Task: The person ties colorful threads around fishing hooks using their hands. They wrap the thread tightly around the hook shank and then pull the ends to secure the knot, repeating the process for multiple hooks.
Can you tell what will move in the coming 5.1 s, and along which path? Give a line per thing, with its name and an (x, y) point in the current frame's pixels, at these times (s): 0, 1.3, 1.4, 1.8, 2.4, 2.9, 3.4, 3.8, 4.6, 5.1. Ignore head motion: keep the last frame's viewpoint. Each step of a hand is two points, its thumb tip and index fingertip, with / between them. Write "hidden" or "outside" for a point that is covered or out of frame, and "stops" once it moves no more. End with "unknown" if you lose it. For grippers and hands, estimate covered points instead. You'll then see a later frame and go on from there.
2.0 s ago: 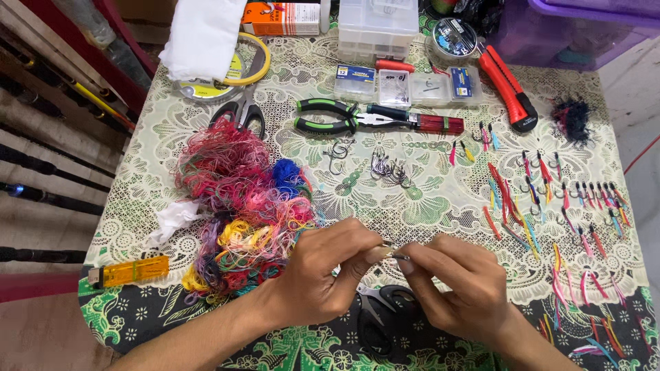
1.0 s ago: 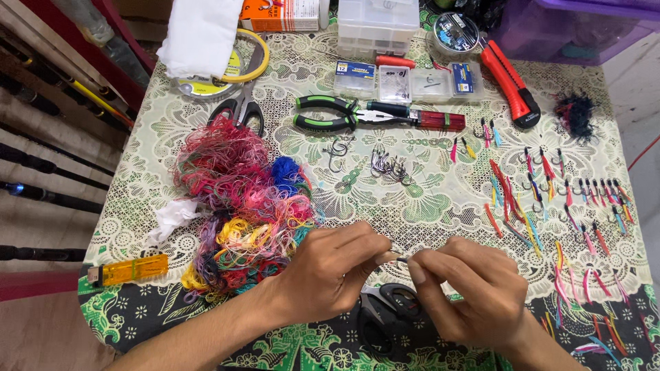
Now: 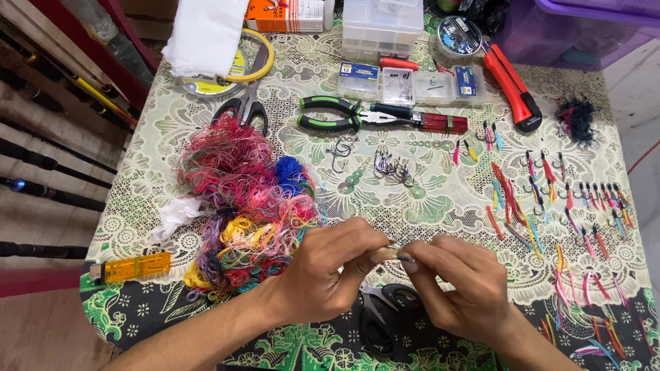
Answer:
right hand: (407, 259)/(405, 254) (419, 253)/(418, 248) (418, 252)/(415, 247) (403, 260)/(402, 251) (402, 271)/(401, 268) (418, 262)/(420, 262) (419, 254)/(415, 252) (410, 256)/(407, 254) (410, 270)/(410, 270) (421, 258)/(417, 258)

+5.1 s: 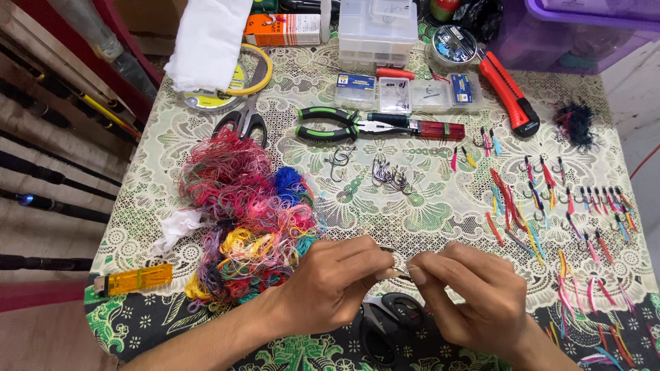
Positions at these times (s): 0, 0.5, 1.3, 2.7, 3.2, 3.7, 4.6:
fishing hook with pink and yellow strands: (400, 275) (399, 275) (391, 257) (401, 275) (389, 254) (395, 260) (397, 267)
left hand: (389, 267)/(385, 273) (386, 269)/(384, 272) (377, 255)/(372, 259) (387, 266)/(386, 272) (372, 248)/(377, 254) (382, 258)/(382, 263) (385, 264)/(382, 267)
right hand: (417, 267)/(413, 267) (409, 266)/(407, 262) (400, 281)/(407, 275) (412, 262)/(408, 258) (389, 266)/(392, 266) (409, 267)/(408, 280) (404, 262)/(402, 260)

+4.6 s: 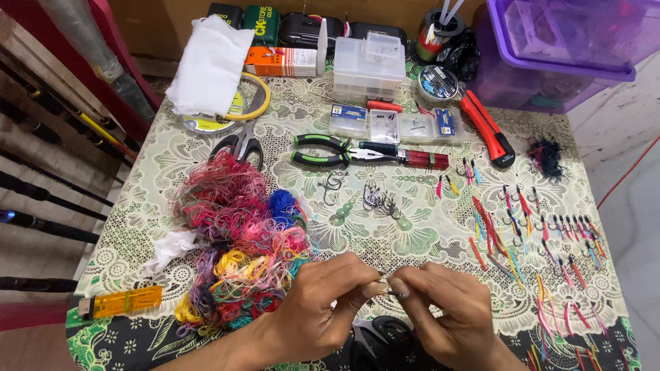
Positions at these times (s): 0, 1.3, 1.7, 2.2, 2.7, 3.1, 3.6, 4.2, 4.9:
right hand: (395, 285)/(393, 283) (407, 288)/(405, 283) (405, 285)/(402, 281) (387, 294)/(384, 287) (395, 299)/(397, 303) (407, 290)/(406, 290) (407, 285)/(403, 283) (392, 292)/(389, 286) (397, 302)/(399, 305)

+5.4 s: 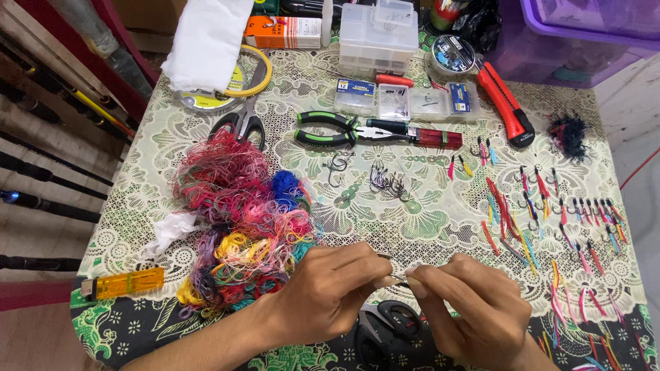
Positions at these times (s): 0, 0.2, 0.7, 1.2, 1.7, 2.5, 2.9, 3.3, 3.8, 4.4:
fishing hook with pink and yellow strands: (399, 281) (401, 287) (400, 288) (392, 275) (391, 266) (401, 283) (396, 268) (391, 263) (400, 276) (401, 285)
left hand: (385, 275)/(382, 281) (388, 280)/(386, 283) (385, 279)/(384, 285) (380, 272)/(376, 272) (378, 264)/(373, 270) (392, 280)/(385, 281) (384, 267)/(381, 273) (377, 265)/(374, 268) (389, 277)/(383, 277) (390, 281)/(388, 283)
right hand: (416, 278)/(416, 275) (417, 275)/(414, 272) (414, 273)/(412, 270) (399, 281)/(396, 274) (400, 286)/(402, 289) (416, 272)/(413, 269) (419, 277)/(416, 280) (402, 285)/(397, 274) (415, 280)/(416, 283) (414, 274)/(409, 274)

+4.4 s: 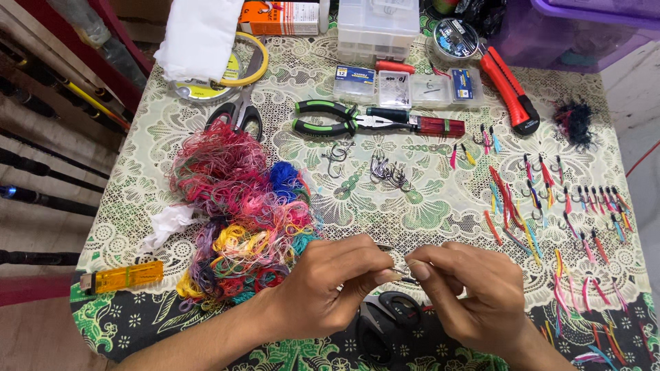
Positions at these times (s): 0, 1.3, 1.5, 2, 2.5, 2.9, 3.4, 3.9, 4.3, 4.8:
fishing hook with pink and yellow strands: (402, 277) (400, 271) (402, 281) (393, 262) (393, 257) (401, 275) (394, 259) (390, 253) (395, 246) (410, 234)
left hand: (391, 272)/(388, 275) (391, 269)/(385, 269) (393, 274)/(390, 274) (379, 258)/(384, 260) (383, 254)/(376, 254) (392, 270)/(389, 270) (382, 251)/(389, 261) (383, 246)/(389, 256) (396, 257)/(389, 267) (386, 246)/(384, 254)
right hand: (415, 265)/(410, 265) (417, 268)/(418, 270) (418, 265)/(415, 262) (398, 272)/(397, 267) (404, 278)/(400, 278) (416, 266)/(412, 264) (409, 266)/(400, 255) (407, 260)/(399, 252) (411, 253)/(404, 250) (432, 240)/(426, 234)

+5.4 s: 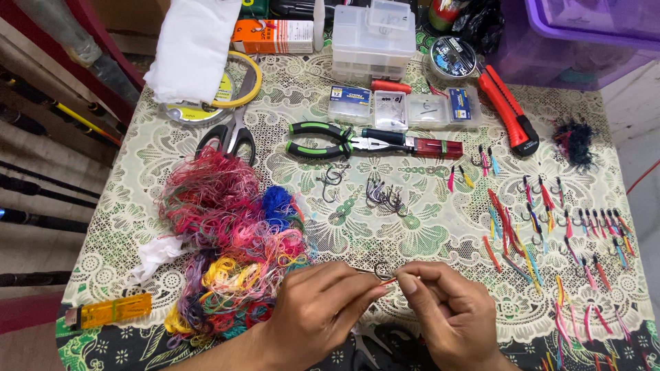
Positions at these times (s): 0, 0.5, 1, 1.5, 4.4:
fishing hook with pink and yellow strands: (385, 277) (409, 264) (423, 255) (418, 261) (412, 265)
left hand: (384, 288)/(378, 286) (380, 282)/(372, 282) (377, 286)/(363, 282) (371, 281)/(367, 275) outside
right hand: (403, 282)/(398, 278) (431, 263)/(425, 259) (444, 251)/(442, 248) (440, 261)/(437, 255) (436, 269)/(428, 263)

